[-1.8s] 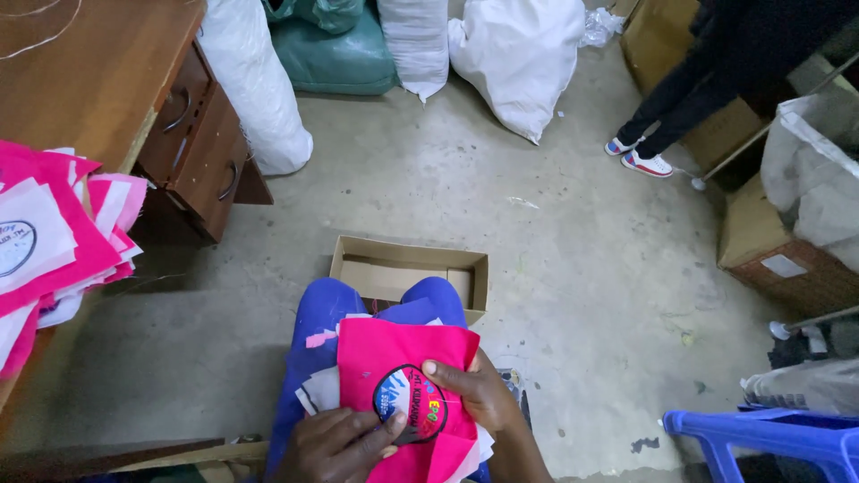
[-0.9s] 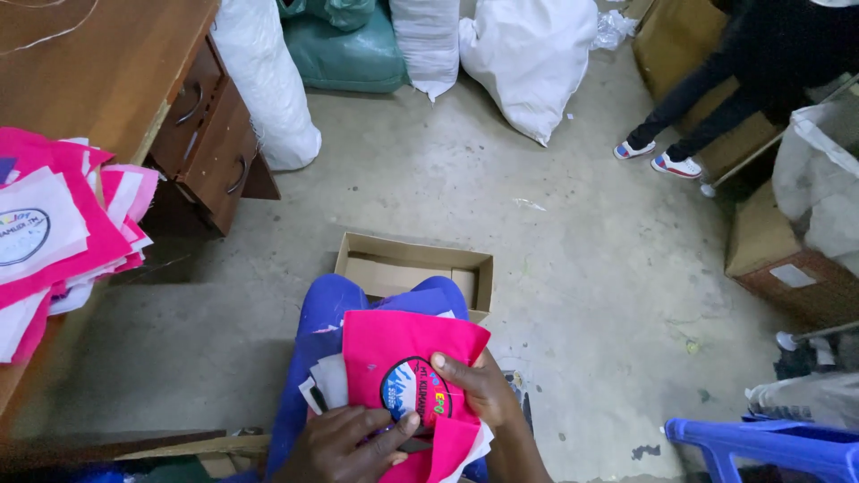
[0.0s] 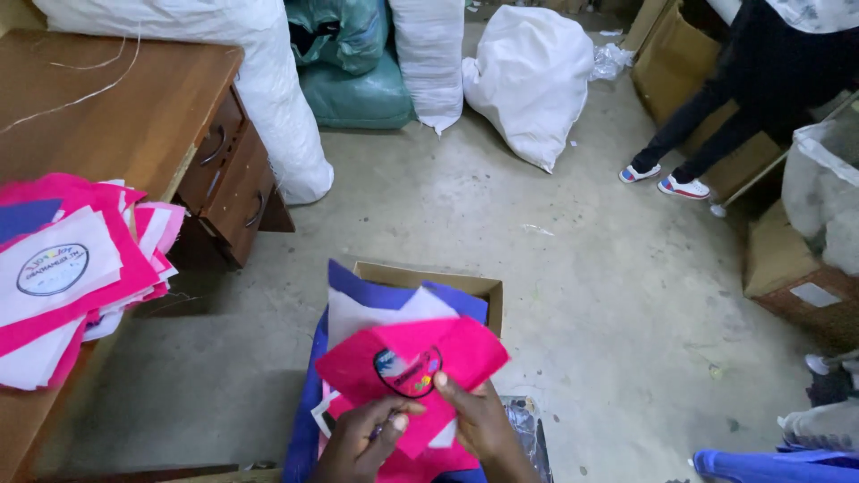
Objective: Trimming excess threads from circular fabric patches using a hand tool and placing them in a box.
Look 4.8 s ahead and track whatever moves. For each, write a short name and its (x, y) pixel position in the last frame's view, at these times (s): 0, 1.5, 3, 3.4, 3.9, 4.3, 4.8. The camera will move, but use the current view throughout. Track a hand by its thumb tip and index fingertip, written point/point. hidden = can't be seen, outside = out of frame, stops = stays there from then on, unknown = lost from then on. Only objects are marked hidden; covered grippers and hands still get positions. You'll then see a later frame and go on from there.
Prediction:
bunch of fabric pieces with pink embroidered patch on top: (409, 366) (395, 385) (397, 395) stops
small thread snips: (383, 427) (387, 411) (400, 430) (404, 430) (404, 431) (394, 434) (396, 435)
left hand: (402, 420)/(419, 412) (389, 419)/(388, 388) (406, 434)/(404, 400) (406, 435)/(407, 397) (400, 441)/(406, 400) (397, 438)/(395, 404) (395, 428)/(403, 404)
right hand: (435, 381)/(427, 360) (429, 406)/(429, 363) (432, 411)/(439, 382) (438, 413)/(442, 386) (435, 415)/(448, 389) (432, 414)/(441, 385) (432, 419)/(438, 396)

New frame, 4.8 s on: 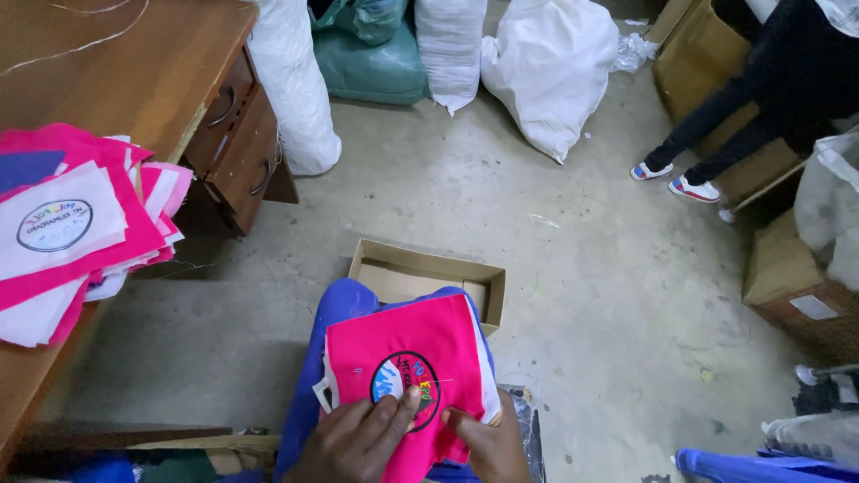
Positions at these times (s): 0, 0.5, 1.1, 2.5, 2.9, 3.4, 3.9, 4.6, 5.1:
bunch of fabric pieces with pink embroidered patch on top: (404, 385) (410, 386) (410, 389) (408, 390) (409, 390) (409, 390) (410, 388) (414, 367) (430, 367)
small thread snips: (407, 423) (413, 415) (410, 422) (410, 414) (410, 413) (409, 409) (409, 404) (413, 405) (399, 403)
left hand: (405, 415)/(417, 392) (410, 423)/(410, 389) (408, 413)/(416, 394) (398, 418)/(408, 388) (408, 424)/(410, 390) (399, 417)/(406, 390) (395, 415)/(405, 387) (400, 415)/(412, 361) (404, 415)/(398, 380)
right hand: (440, 407)/(446, 383) (445, 402)/(453, 369) (436, 403)/(443, 373) (439, 410)/(444, 364) (438, 413)/(437, 363) (437, 407)/(445, 369) (440, 406)/(446, 362) (453, 378)/(428, 348) (471, 368)/(447, 346)

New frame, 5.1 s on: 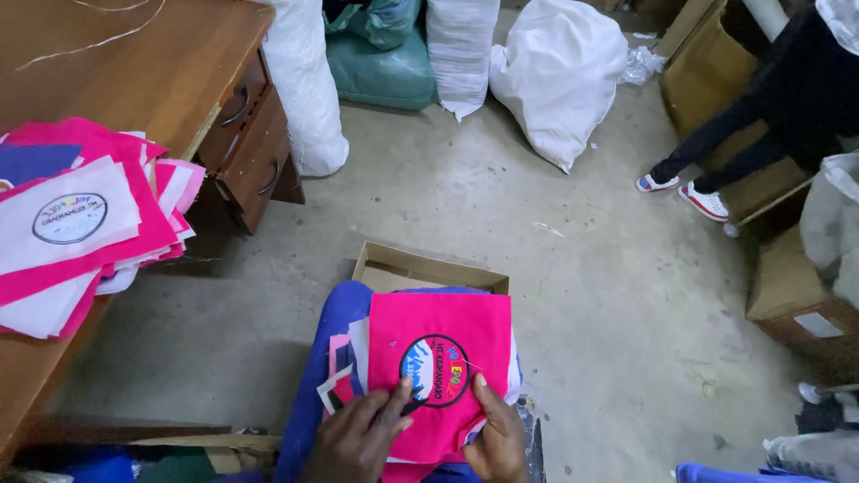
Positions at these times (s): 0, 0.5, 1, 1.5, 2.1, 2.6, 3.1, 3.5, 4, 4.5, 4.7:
bunch of fabric pieces with pink embroidered patch on top: (438, 372) (442, 370) (444, 379) (443, 390) (447, 390) (448, 392) (447, 393) (446, 395) (445, 399) stops
left hand: (412, 420)/(407, 385) (418, 437)/(415, 402) (400, 412)/(395, 385) (398, 421)/(392, 386) (390, 413)/(389, 384) (393, 423)/(392, 382) (393, 424)/(394, 386) (389, 418)/(394, 385) (386, 414)/(391, 383) stops
right hand: (478, 373)/(455, 351) (487, 370)/(460, 351) (487, 381)/(464, 357) (487, 392)/(466, 367) (493, 385)/(457, 365) (498, 388)/(463, 370) (493, 387)/(445, 374) (493, 388)/(461, 371) (489, 393)/(451, 374) (491, 390)/(449, 375) (486, 395)/(438, 383)

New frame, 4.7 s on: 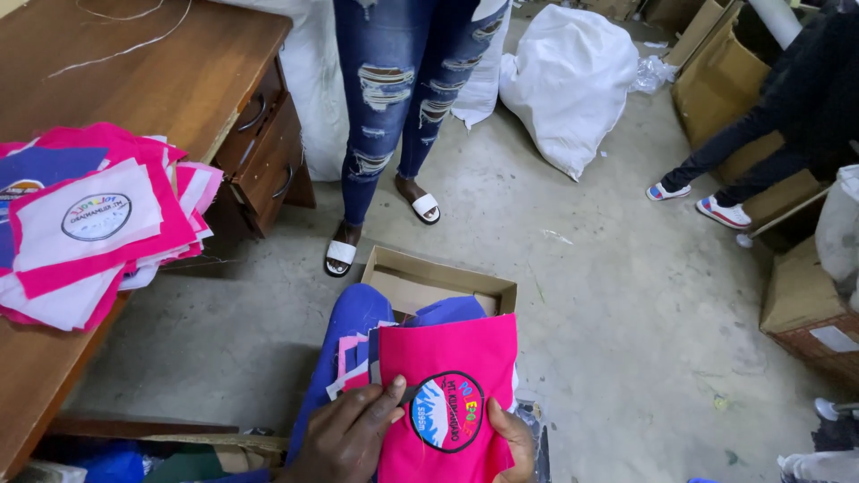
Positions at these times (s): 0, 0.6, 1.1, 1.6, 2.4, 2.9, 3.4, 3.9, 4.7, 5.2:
bunch of fabric pieces with pink embroidered patch on top: (447, 405) (449, 401) (452, 402) (446, 398) (438, 391) (429, 386) (426, 378) (429, 383) (420, 382) (429, 373)
small thread snips: (403, 397) (405, 417) (412, 417) (408, 411) (387, 412) (305, 357) hidden hidden hidden hidden
left hand: (396, 417)/(397, 383) (404, 431)/(403, 392) (408, 439)/(408, 394) (408, 434)/(408, 398) (403, 412)/(398, 400) (336, 342)/(330, 303) (406, 375)/(410, 357) (368, 347)/(386, 319) (351, 333)/(351, 310) (352, 347)/(363, 343)
right hand: (493, 399)/(445, 386) (499, 395)/(460, 381) (500, 397)/(464, 380) (491, 391)/(449, 378) (478, 396)/(460, 379) (473, 389)/(444, 362) (458, 399)/(454, 373) (452, 396)/(447, 360) (450, 397)/(451, 359) (456, 391)/(444, 369)

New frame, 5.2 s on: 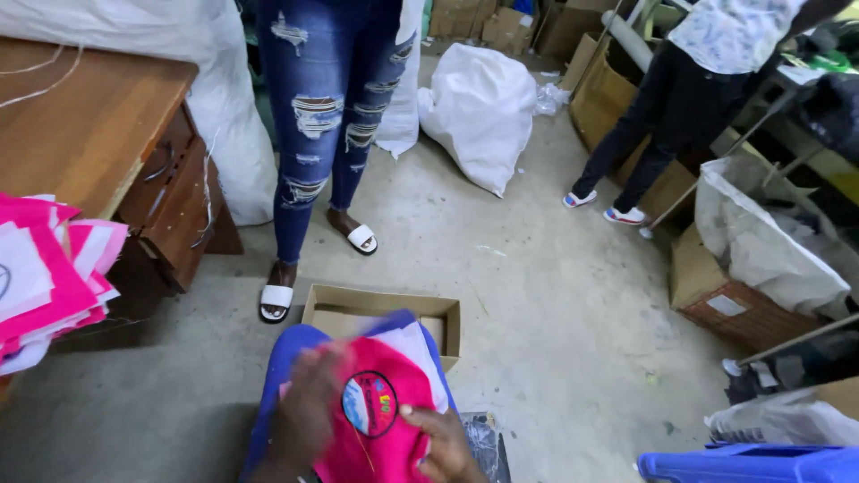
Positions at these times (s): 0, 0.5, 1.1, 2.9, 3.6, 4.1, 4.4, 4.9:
bunch of fabric pieces with pink embroidered patch on top: (373, 401) (384, 404) (384, 404) (502, 342) (386, 388) (391, 388) (382, 393) (385, 401)
small thread snips: hidden (256, 360) (239, 437) hidden hidden (274, 430) (312, 440) (302, 431)
left hand: (292, 391)/(304, 384) (280, 363)/(289, 362) (256, 408)/(254, 378) unknown
right hand: (402, 414)/(387, 394) (427, 455)/(419, 410) (424, 407)/(412, 391) (524, 358)/(532, 340) (416, 435)/(423, 394) (413, 431)/(422, 396) (398, 444)/(415, 409) (423, 405)/(403, 389)

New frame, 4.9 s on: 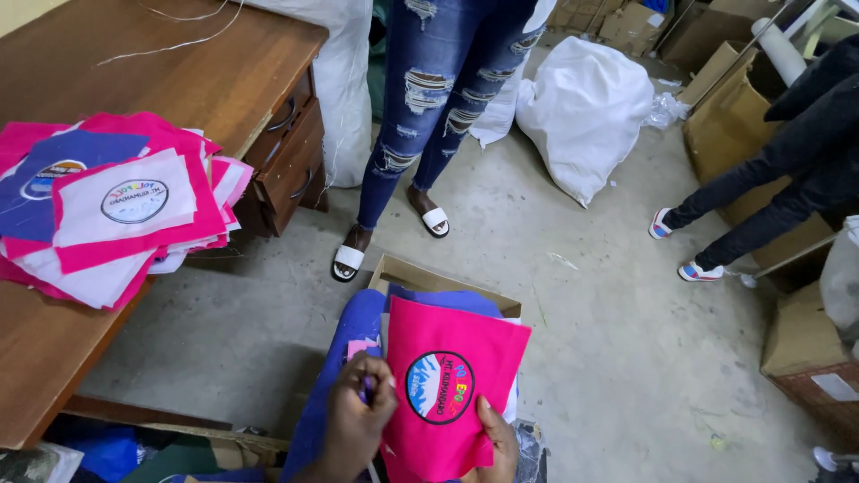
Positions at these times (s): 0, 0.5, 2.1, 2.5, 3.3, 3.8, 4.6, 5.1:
bunch of fabric pieces with pink embroidered patch on top: (446, 384) (449, 377) (427, 401) (425, 406) (442, 377) (450, 363) (434, 393) (434, 389)
small thread snips: (368, 390) (321, 378) (426, 401) (424, 406) (122, 331) (5, 352) (401, 362) (378, 347)
left hand: (384, 380)/(386, 387) (354, 363)/(357, 350) (428, 410)/(425, 377) (423, 406)/(428, 378) (133, 337)/(130, 318) outside/(11, 346) (411, 360)/(418, 324) (384, 343)/(390, 331)
right hand: (483, 399)/(463, 377) (487, 396)/(470, 373) (459, 461)/(468, 411) (470, 416)/(468, 395) unknown

